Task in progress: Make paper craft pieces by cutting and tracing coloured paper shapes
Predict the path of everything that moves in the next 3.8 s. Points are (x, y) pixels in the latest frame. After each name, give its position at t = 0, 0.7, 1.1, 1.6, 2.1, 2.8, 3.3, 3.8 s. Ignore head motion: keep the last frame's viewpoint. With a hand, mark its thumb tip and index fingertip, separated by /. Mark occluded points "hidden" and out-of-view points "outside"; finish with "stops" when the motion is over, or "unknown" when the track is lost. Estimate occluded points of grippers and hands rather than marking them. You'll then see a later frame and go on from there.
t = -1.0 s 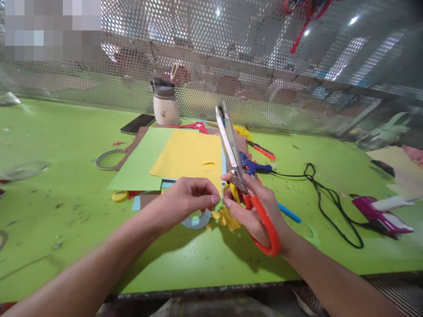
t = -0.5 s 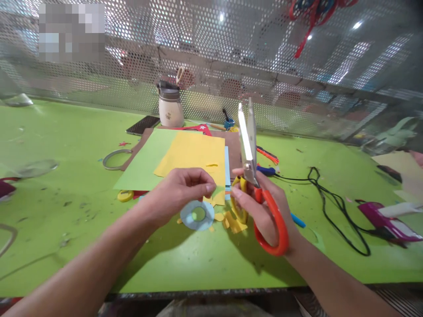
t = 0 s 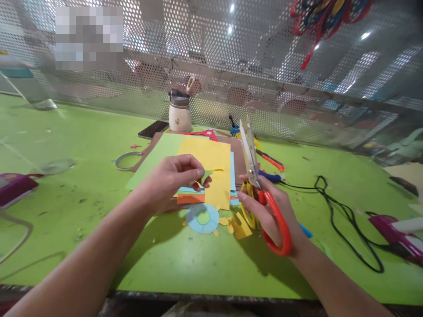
large scissors with red and yellow handles: (253, 180) (253, 182) (250, 183) (244, 186) (246, 187) (250, 186) (250, 184) (257, 183)
small green paper piece: (206, 175) (212, 208) (216, 202) (219, 190) (228, 208) (230, 207) (230, 207) (233, 204)
left hand: (208, 174)/(203, 176) (216, 207)/(215, 212) (219, 202)/(213, 205) (223, 189)/(215, 194) (231, 208)/(227, 210) (236, 206)/(228, 210) (233, 206)/(227, 212) (236, 206)/(232, 210)
right hand: (239, 194)/(240, 180) (238, 190)/(242, 178) (233, 192)/(238, 177) (232, 195)/(231, 185) (232, 207)/(231, 185) (235, 208)/(233, 186) (236, 205)/(233, 183) (238, 202)/(239, 181)

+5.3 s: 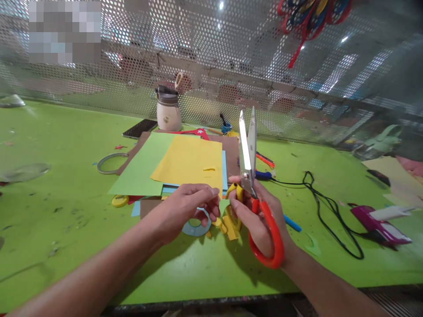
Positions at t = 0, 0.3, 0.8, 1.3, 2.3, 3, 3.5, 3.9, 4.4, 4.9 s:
large scissors with red and yellow handles: (249, 183) (250, 183) (249, 184) (242, 190) (235, 203) (228, 201) (225, 202) (226, 202) (225, 202) (222, 202)
small green paper piece: (223, 205) (224, 205) (224, 211) (222, 204) (202, 180) (202, 178) (202, 182) (202, 180) (201, 177) (200, 175)
left hand: (223, 193)/(220, 210) (225, 208)/(221, 213) (224, 214)/(220, 217) (226, 202)/(221, 207) (208, 180)/(203, 186) (206, 179)/(201, 187) (206, 178)/(201, 187) (207, 178)/(201, 185) (207, 177)/(199, 183) (204, 178)/(196, 183)
right hand: (231, 201)/(231, 182) (232, 202)/(232, 181) (233, 204)/(231, 184) (225, 212)/(226, 188) (224, 224)/(221, 207) (230, 225)/(225, 223) (232, 223)/(223, 226) (230, 220)/(225, 224) (227, 220)/(222, 222) (225, 221)/(220, 223)

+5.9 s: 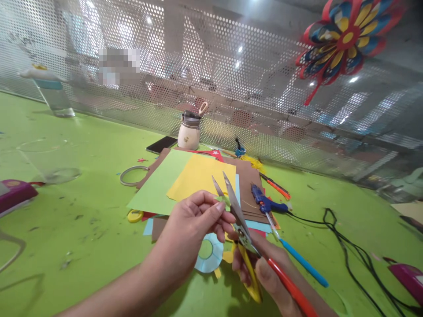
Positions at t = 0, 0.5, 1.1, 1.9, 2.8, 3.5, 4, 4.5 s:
large scissors with red and yellow handles: (243, 233) (245, 234) (248, 231) (279, 217) (320, 206) (304, 204) (279, 213) (278, 213)
small green paper piece: (225, 202) (226, 205) (228, 207) (240, 220) (281, 225) (273, 226) (254, 238) (250, 240)
left hand: (229, 205)/(223, 212) (232, 206)/(223, 213) (232, 208)/(225, 216) (250, 222)/(237, 228) (247, 257)/(244, 268) (225, 203)/(228, 197) (256, 240)/(251, 243) (252, 235)/(245, 242)
right hand: (256, 259)/(228, 244) (262, 263)/(228, 239) (258, 255)/(235, 246) (262, 236)/(259, 217) (290, 221)/(294, 204) (280, 222)/(281, 204) (260, 241)/(260, 215) (258, 235)/(259, 212)

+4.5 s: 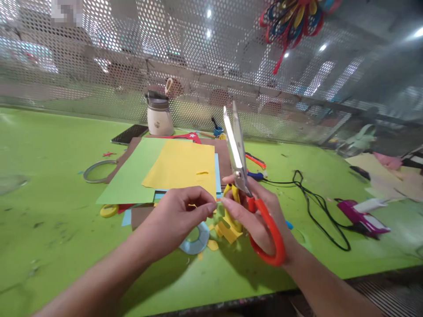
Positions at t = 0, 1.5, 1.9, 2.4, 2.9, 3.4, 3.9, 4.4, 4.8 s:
large scissors with red and yellow handles: (241, 180) (228, 201) (222, 205) (221, 208) (221, 207) stops
small green paper piece: (220, 210) (200, 184) (195, 185) (194, 185) (195, 183) (195, 180) (196, 180) (195, 179) (194, 176)
left hand: (220, 205)/(216, 213) (198, 183)/(193, 189) (194, 182)/(190, 191) (193, 183)/(189, 190) (194, 181)/(189, 189) (195, 180)/(191, 189) (195, 181)/(192, 189) (194, 179)/(191, 188) (191, 176)/(190, 185)
right hand: (224, 203)/(226, 183) (224, 218)/(220, 214) (220, 225)/(220, 225) (220, 229)/(220, 231) (221, 226)/(218, 226) (218, 223)/(216, 229) (219, 221)/(212, 221) (219, 222)/(214, 220) (219, 220)/(215, 224)

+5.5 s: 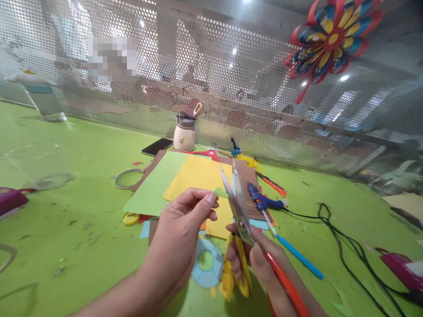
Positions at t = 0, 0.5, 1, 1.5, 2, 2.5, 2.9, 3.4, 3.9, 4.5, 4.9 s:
large scissors with red and yellow handles: (244, 229) (281, 209) (275, 209) (275, 208) (277, 210) (250, 224) (243, 227) (243, 227) (250, 223) (279, 210) (275, 211)
small green paper piece: (221, 193) (247, 225) (249, 233) (245, 226) (248, 229) (231, 208) (227, 203) (225, 202) (226, 205) (246, 228) (245, 237)
left hand: (220, 197)/(217, 203) (245, 225)/(244, 237) (253, 231)/(249, 243) (248, 227)/(243, 238) (254, 232)/(246, 241) (237, 213)/(236, 220) (232, 208)/(230, 214) (228, 206)/(226, 214) (230, 208)/(225, 217) (247, 230)/(243, 243) (251, 230)/(248, 243)
right hand: (251, 244)/(229, 232) (258, 229)/(259, 208) (256, 235)/(255, 210) (255, 232)/(256, 209) (257, 233)/(256, 208) (251, 238)/(236, 231) (249, 247)/(228, 236) (243, 244)/(227, 237) (246, 237)/(236, 231) (257, 233)/(258, 209) (256, 236)/(255, 210)

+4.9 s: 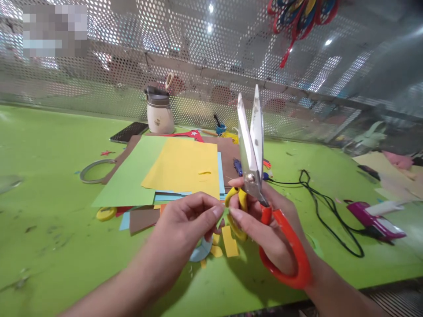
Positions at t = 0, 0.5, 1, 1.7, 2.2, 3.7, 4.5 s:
large scissors with red and yellow handles: (253, 184) (254, 180) (217, 209) (214, 215) stops
small green paper piece: (224, 215) (225, 205) (197, 183) stops
left hand: (230, 208)/(228, 220) (229, 207)/(225, 216) (202, 189)/(201, 193) (201, 190)/(199, 195) (203, 189)/(200, 197) (205, 191)/(200, 198) (198, 189)/(193, 200)
right hand: (235, 212)/(232, 186) (235, 203)/(235, 181) (214, 232)/(203, 215) (205, 243)/(197, 216) (207, 241)/(198, 219) (208, 240)/(199, 225) (209, 241)/(200, 229)

